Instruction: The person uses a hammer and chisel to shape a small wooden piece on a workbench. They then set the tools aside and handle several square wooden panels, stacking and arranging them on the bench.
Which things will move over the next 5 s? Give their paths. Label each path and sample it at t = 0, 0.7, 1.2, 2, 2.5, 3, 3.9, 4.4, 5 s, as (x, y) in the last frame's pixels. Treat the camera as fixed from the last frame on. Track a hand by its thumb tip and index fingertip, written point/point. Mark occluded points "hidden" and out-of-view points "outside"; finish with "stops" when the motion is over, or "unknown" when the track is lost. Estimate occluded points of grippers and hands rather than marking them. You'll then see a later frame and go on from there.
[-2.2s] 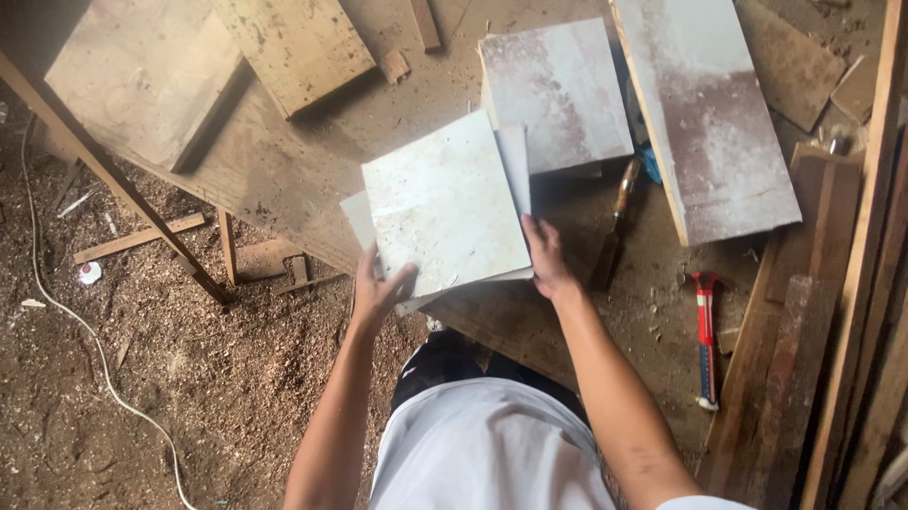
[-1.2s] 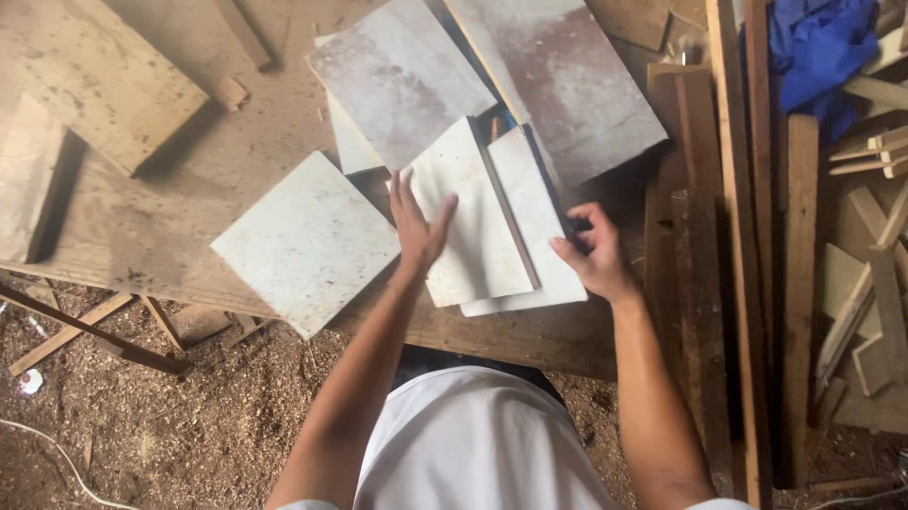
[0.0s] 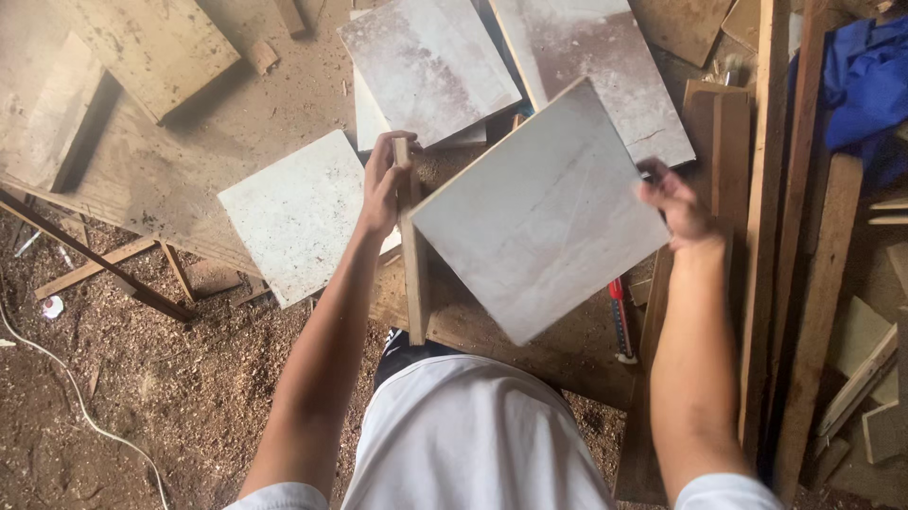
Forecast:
cream-white square panel: (410, 241) (442, 249) (438, 255) (455, 247) (461, 257) (462, 260) (457, 268) (388, 278) (426, 254)
grey pink-stained square panel: (539, 213) (545, 256) (547, 256) (542, 242) (548, 249) (549, 250) (556, 271) (486, 237) (526, 234)
left hand: (405, 168)/(412, 140) (452, 147)/(471, 146) (466, 149)/(484, 153) (497, 156)/(482, 151) (502, 173)/(490, 149) (504, 173)/(495, 153) (494, 192)/(493, 168) (398, 137)/(420, 130) (440, 137)/(463, 126)
right hand: (640, 189)/(635, 180) (585, 171)/(569, 165) (589, 170)/(574, 166) (569, 182)/(590, 162) (587, 194)/(587, 203) (586, 189)/(587, 196) (620, 223)/(622, 213) (568, 195)/(559, 179) (607, 194)/(600, 191)

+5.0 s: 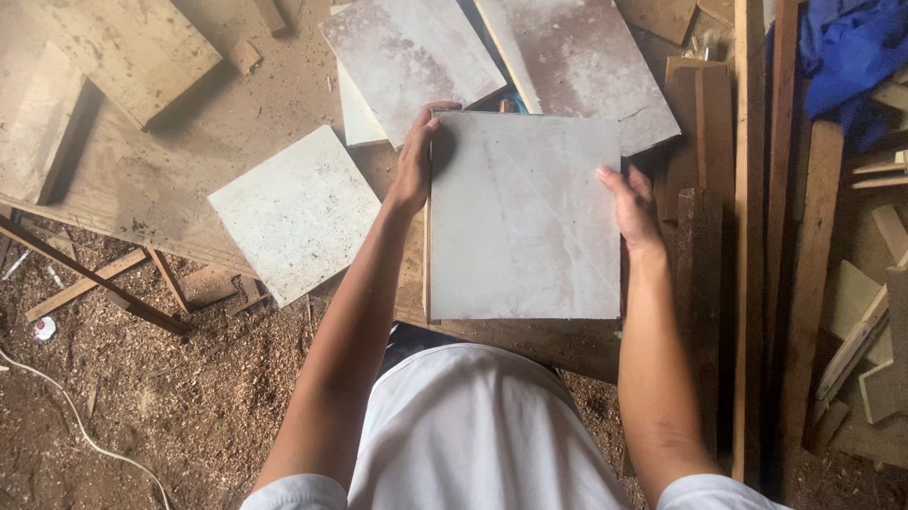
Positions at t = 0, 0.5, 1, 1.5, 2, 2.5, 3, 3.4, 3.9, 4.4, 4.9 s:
cream-white square panel: (427, 241) (433, 263) (444, 207) (441, 206) (443, 217) (446, 227) (444, 229) (443, 233) (437, 218) (431, 203) (424, 206)
grey pink-stained square panel: (525, 215) (519, 185) (538, 142) (531, 158) (524, 156) (528, 151) (520, 148) (516, 151) (513, 148) (555, 140) (560, 197)
left hand: (434, 122)/(455, 110) (405, 114)/(431, 88) (377, 114)/(410, 100) (369, 117)/(410, 106) (384, 112)/(411, 109) (399, 109)/(413, 106) (389, 110)/(407, 106) (384, 111)/(403, 108) (387, 117)/(377, 91) (407, 135)/(381, 107) (415, 156)/(369, 120)
right hand: (602, 170)/(595, 169) (617, 182)/(613, 170) (619, 192)/(620, 191) (614, 208)/(610, 204) (610, 201)/(611, 200) (608, 201)/(605, 201) (601, 196)/(609, 195) (595, 196)/(613, 204) (592, 198)/(612, 198) (632, 185)/(647, 187) (635, 189)/(650, 189)

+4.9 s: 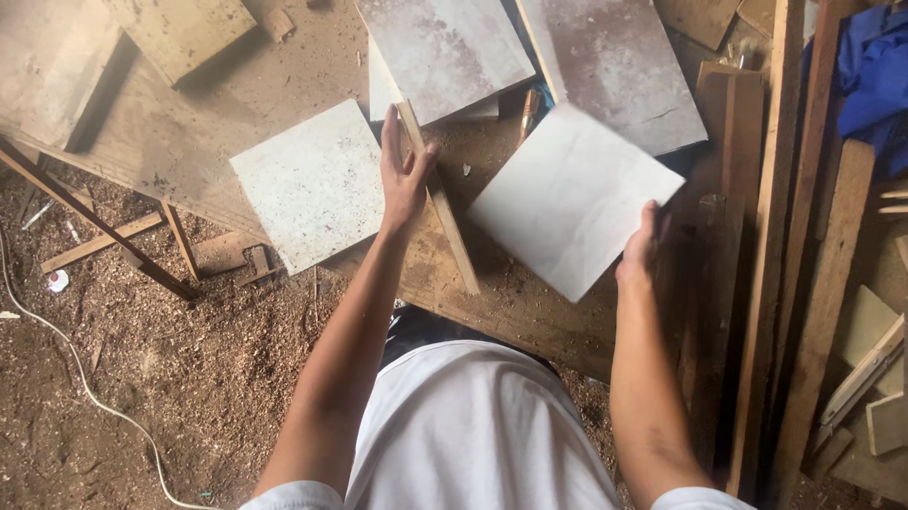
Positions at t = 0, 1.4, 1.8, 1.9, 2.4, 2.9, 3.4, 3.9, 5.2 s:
speckled white square panel: (312, 186) (318, 187) (316, 189) (306, 183) (313, 166) (300, 173) (361, 226) (387, 218) (385, 215)
cream-white square panel: (438, 197) (434, 208) (438, 205) (436, 206) (468, 195) (507, 193) (542, 180) (567, 195) (521, 187)
grey pink-stained square panel: (575, 201) (562, 291) stops
left hand: (434, 146)/(391, 104) (304, 241)/(282, 256) (285, 237)/(287, 240) (277, 224)/(261, 215) (340, 229)/(280, 201) (210, 235)/(243, 237) (256, 158)/(276, 195) (282, 132)/(295, 149) (299, 128)/(302, 171)
right hand: (652, 199)/(666, 201) (430, 250)/(461, 189) (436, 247)/(459, 185) (434, 248)/(447, 185) (488, 221)/(480, 165) (571, 187)/(562, 176) (622, 178)/(614, 172) (655, 200)/(647, 192) (573, 182)/(566, 181)

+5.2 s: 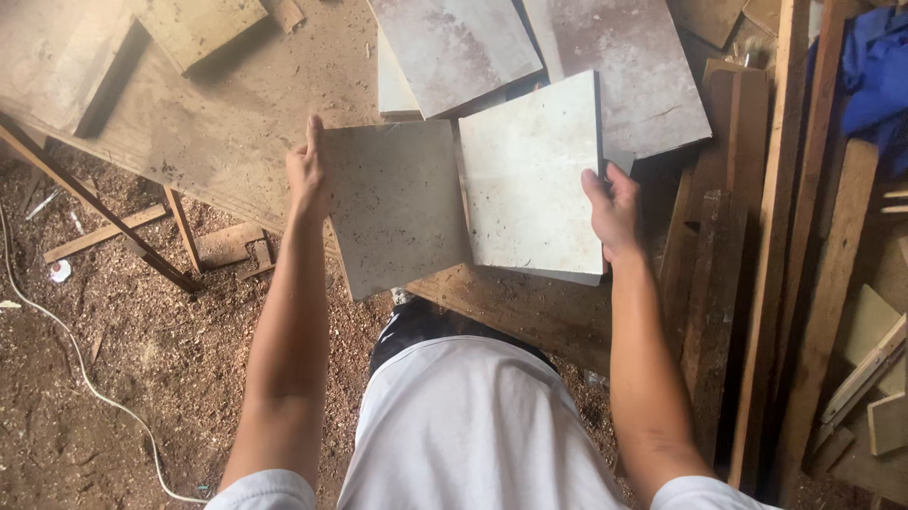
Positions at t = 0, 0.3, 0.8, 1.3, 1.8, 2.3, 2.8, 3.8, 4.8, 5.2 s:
speckled white square panel: (396, 205) (394, 200) (395, 202) (382, 191) stops
cream-white square panel: (532, 178) (520, 169) (496, 175) (448, 174) (419, 170) (420, 176) (444, 175) (480, 171) stops
left hand: (310, 118)/(312, 162) (303, 127)/(315, 164) (355, 159)/(338, 143) (481, 299)/(443, 223) (454, 263)/(448, 243) (461, 261)/(452, 244) (469, 257)/(444, 227) (463, 267)/(447, 231) (457, 266)/(446, 228) (478, 271)/(441, 213)
right hand: (583, 174)/(576, 174) (561, 166)/(557, 163) (527, 164)/(527, 152) (426, 187)/(473, 132) (489, 142)/(486, 127) (477, 148)/(467, 117) (461, 145)/(461, 120) (481, 93)/(468, 76) (486, 102)/(482, 83) (500, 146)/(493, 114)

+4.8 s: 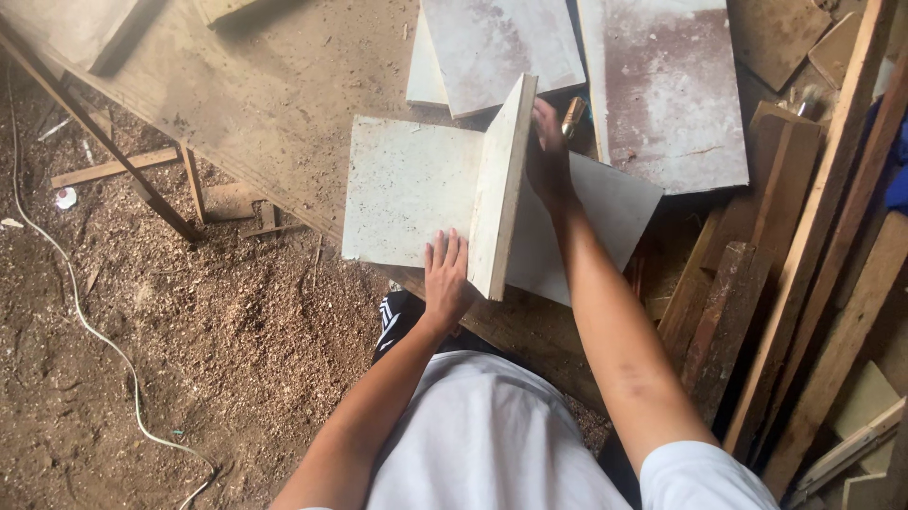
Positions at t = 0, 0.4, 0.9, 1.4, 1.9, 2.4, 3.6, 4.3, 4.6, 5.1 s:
cream-white square panel: (501, 184) (506, 191) (496, 179) (493, 175) (499, 185) hidden (518, 190) (520, 185) (520, 182) (496, 191)
grey pink-stained square panel: (596, 224) (596, 224) (596, 224) (581, 251) (670, 254) (570, 234) (512, 138) (532, 176) (500, 174) (464, 189)
left hand: (465, 277)/(460, 238) (487, 290)/(460, 225) (488, 259)/(473, 214) (488, 259)/(472, 225) (499, 284)/(477, 241) (506, 297)/(462, 221) (483, 258)/(468, 240) (473, 310)/(476, 233) (481, 280)/(467, 214) (489, 309)/(449, 214)
right hand: (526, 120)/(525, 99) (535, 171)/(532, 135) (550, 164)/(577, 140) (571, 148)/(579, 173) (802, 42)/(711, 107) (671, 43)/(613, 36) (617, 19)/(568, 22) (624, 92)/(611, 78) (599, 69)/(557, 78) (523, 70)/(484, 69)

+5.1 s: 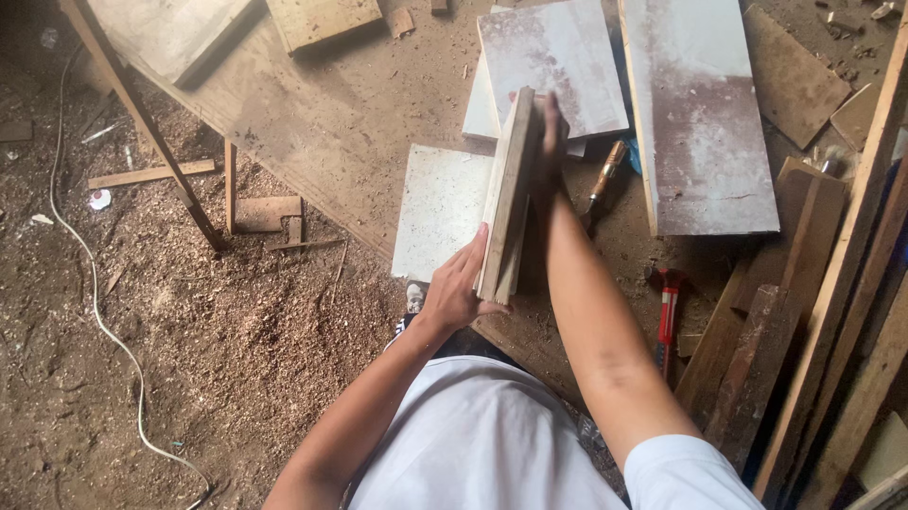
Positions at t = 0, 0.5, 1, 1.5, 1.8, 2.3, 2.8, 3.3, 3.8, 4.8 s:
cream-white square panel: (522, 210) (522, 204) (514, 204) (510, 214) (506, 212) (513, 215) (518, 210) (517, 214) (512, 206) (513, 255)
grey pink-stained square panel: (506, 194) (503, 193) (495, 196) (494, 207) (490, 207) (499, 212) (503, 205) (499, 209) (442, 191) (510, 203)
left hand: (509, 319)/(478, 226) (476, 220)/(473, 178) (527, 133)/(518, 98) (520, 144)/(510, 111) (505, 142)/(504, 115) (523, 136)/(506, 111) (520, 133)/(515, 112) (527, 167)/(506, 112) (442, 125)/(442, 84) (493, 322)/(504, 252)
right hand: (554, 103)/(516, 101) (510, 199)/(502, 186) (501, 231)/(534, 237) (494, 241)/(495, 218) (491, 237)/(498, 206) (505, 236)/(505, 204) (508, 234)/(509, 207) (508, 238)/(505, 216) (508, 232)/(533, 220) (519, 238)/(505, 227)

